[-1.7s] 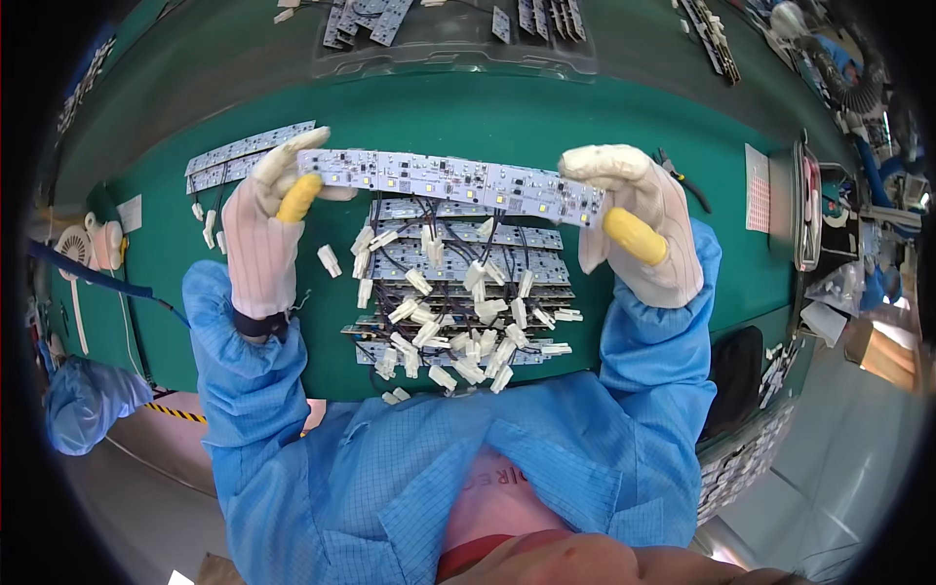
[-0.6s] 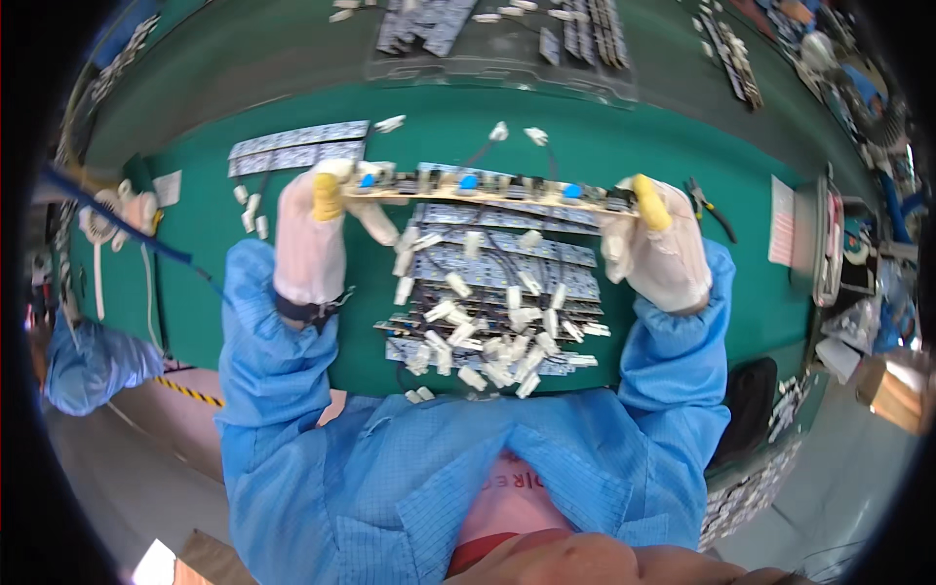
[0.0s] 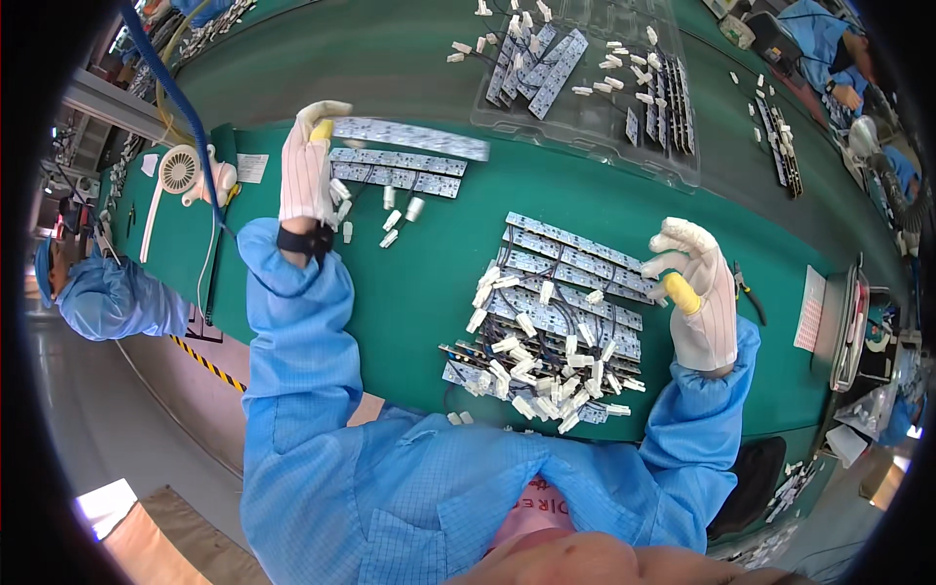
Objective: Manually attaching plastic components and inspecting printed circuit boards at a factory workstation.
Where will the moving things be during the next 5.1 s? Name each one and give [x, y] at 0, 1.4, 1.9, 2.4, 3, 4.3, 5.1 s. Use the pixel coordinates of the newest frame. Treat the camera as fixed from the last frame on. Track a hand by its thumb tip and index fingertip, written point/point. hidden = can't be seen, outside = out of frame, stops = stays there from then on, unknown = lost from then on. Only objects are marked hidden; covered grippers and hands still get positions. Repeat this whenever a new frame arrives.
long LED circuit board with wired connectors: [578, 241] [602, 242] [587, 236] [572, 241] [604, 259] [591, 262] [577, 251]
bunch of wired circuit boards: [778, 142] [765, 128] [617, 202] [619, 216] stops
left hand: [336, 126]/[349, 110] [537, 240]/[525, 192] [498, 236]/[484, 185] [499, 244]/[490, 206] [514, 280]/[517, 220] [473, 228]/[466, 180] [483, 245]/[480, 187]
right hand: [675, 282]/[668, 226] [766, 161]/[775, 151] [660, 260]/[657, 217] [690, 274]/[674, 218] [717, 262]/[694, 240] [714, 305]/[690, 264] [701, 279]/[688, 251]

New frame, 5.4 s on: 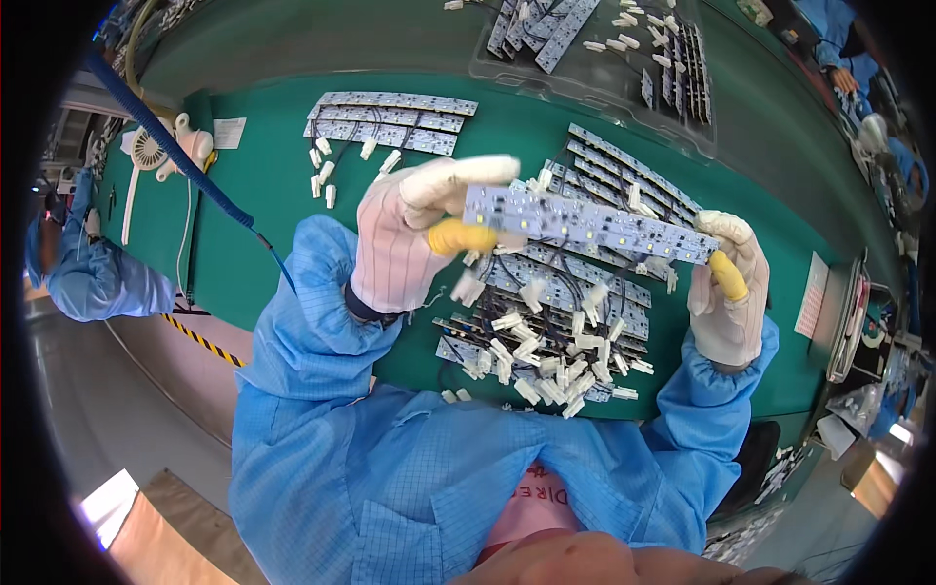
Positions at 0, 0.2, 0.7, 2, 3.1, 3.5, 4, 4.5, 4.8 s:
long LED circuit board with wired connectors: [592, 225] [587, 209] [589, 205] [586, 208] [441, 92] [438, 108] [369, 110] stops
long LED circuit board with wired connectors: [638, 165] [638, 165] [638, 165] [638, 165] [638, 165] [638, 165] [638, 165] [657, 204] [662, 154]
left hand: [496, 230]/[505, 166] [479, 175]/[482, 125] [485, 186]/[489, 131] [445, 166]/[471, 138] [361, 74]/[357, 59] [379, 105]/[403, 93] [304, 90]/[329, 69] [534, 245]/[532, 112] [496, 187]/[478, 102]
right hand: [704, 259]/[703, 225] [711, 275]/[698, 234] [714, 257]/[701, 226] [718, 265]/[684, 243] [721, 234]/[705, 196] [714, 226]/[702, 200] [695, 213]/[703, 185] [737, 248]/[752, 210] [744, 217]/[751, 189]

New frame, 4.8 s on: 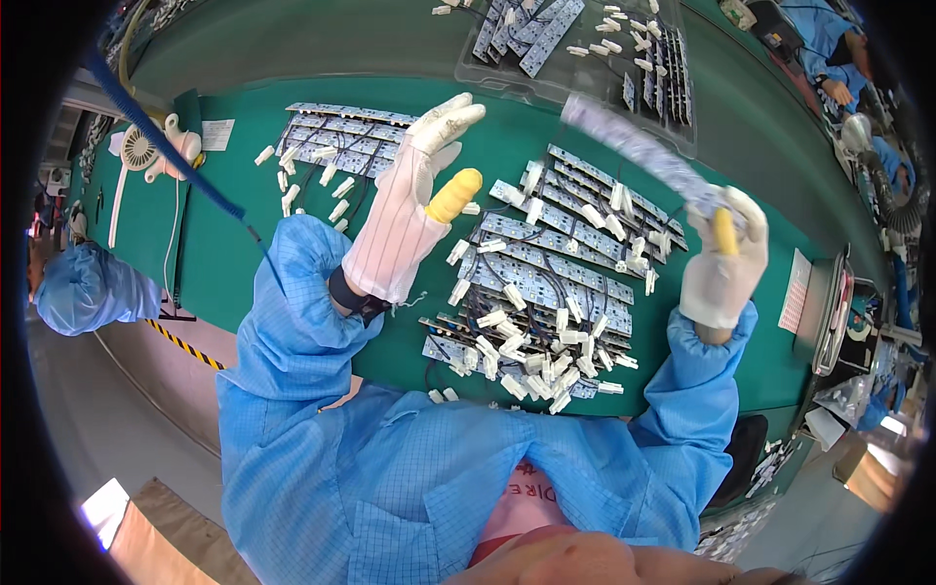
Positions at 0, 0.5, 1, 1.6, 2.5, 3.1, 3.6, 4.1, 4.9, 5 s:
long LED circuit board with wired connectors: [646, 155] [590, 220] [591, 221] [575, 221] [560, 216] [543, 203] [532, 206] [543, 207] [573, 215] [575, 217]
yellow and black cutting pliers: hidden hidden hidden hidden [763, 268] [727, 268] [699, 273] [731, 243] hidden hidden
left hand: [486, 186]/[469, 104] [505, 248]/[509, 188] [494, 244]/[497, 181] [460, 224]/[470, 155] [442, 161]/[444, 134] [433, 161]/[456, 136] [421, 172]/[442, 136] [430, 165]/[453, 136] [469, 217]/[477, 150] [463, 212]/[473, 149]
right hand: [726, 216]/[733, 189] [709, 253]/[697, 202] [719, 246]/[707, 209] [702, 263]/[692, 232] [725, 290]/[683, 232] [717, 286]/[744, 260] [685, 304]/[721, 260] [723, 260]/[746, 238] [693, 252]/[697, 219] [694, 252]/[696, 222]

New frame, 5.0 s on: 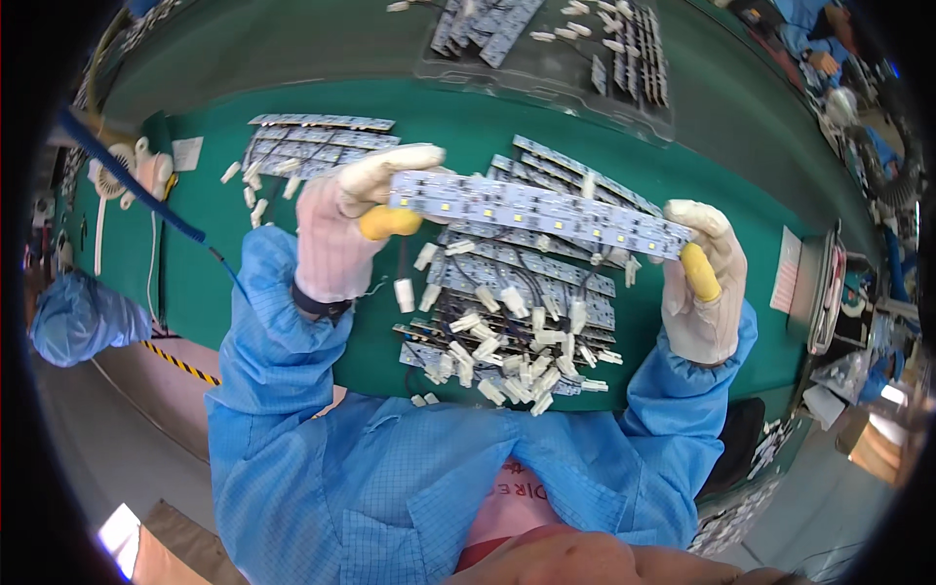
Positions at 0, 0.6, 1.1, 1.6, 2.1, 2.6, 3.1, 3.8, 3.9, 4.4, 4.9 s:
long LED circuit board with wired connectors: [544, 212] [547, 211] [539, 202] [539, 199] [538, 196] [535, 203] [538, 194] [344, 108] stops
left hand: [425, 217]/[431, 149] [410, 192]/[408, 138] [416, 182]/[412, 131] [419, 172]/[427, 126] [415, 187]/[436, 163] [408, 175]/[419, 138] [425, 186]/[455, 146] [289, 105]/[293, 100] stops
right hand: [676, 241]/[676, 209] [699, 277]/[666, 212] [675, 263]/[666, 212] [682, 272]/[663, 215] [688, 232]/[659, 197] [683, 243]/[647, 229] [660, 247]/[664, 204] [713, 213]/[704, 179] [709, 196]/[700, 178] [686, 185]/[672, 188] [685, 190]/[676, 190]

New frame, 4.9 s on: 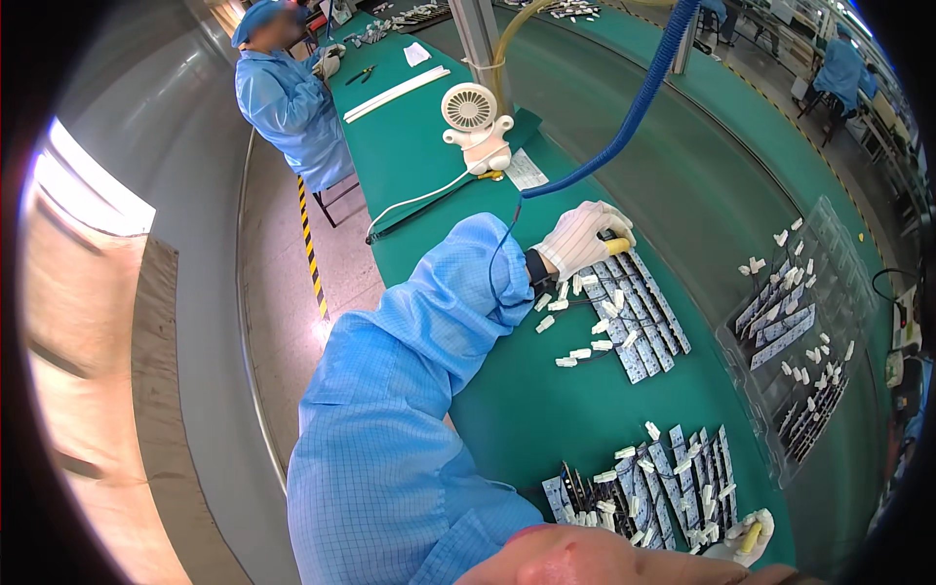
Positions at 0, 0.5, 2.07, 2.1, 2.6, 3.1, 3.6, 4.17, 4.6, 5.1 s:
left hand: [625, 247]/[626, 244] [621, 247]/[624, 244] [622, 249]/[624, 245] [622, 249]/[624, 245] [620, 247]/[624, 239] [428, 309]/[456, 347] [422, 438]/[428, 445] [438, 458]/[440, 460] stops
right hand: [758, 521]/[753, 517] [760, 518]/[755, 512] [758, 520]/[758, 513] [757, 520]/[757, 512] [757, 520]/[757, 513] [770, 533]/[772, 522] [771, 537]/[776, 525] [770, 536]/[775, 524] [768, 533]/[773, 521] [762, 533]/[763, 525]

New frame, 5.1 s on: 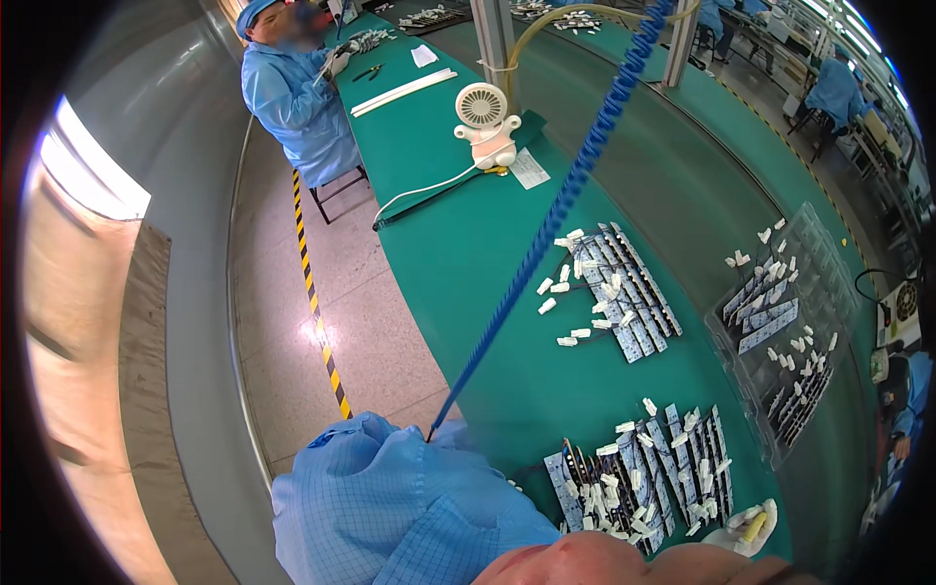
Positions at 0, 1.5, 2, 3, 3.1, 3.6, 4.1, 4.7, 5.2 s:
stack of LED circuit boards: [626, 292] [626, 305] [637, 183] [664, 159] stops
left hand: [429, 461]/[428, 463] [577, 308]/[637, 263] [625, 205]/[626, 175] [643, 321]/[670, 302] [640, 327]/[667, 306] [646, 323]/[669, 300] [638, 332]/[661, 308] [637, 326]/[662, 305] unknown
right hand: [758, 514]/[758, 507] [745, 510]/[750, 494] [726, 514]/[734, 506] unknown

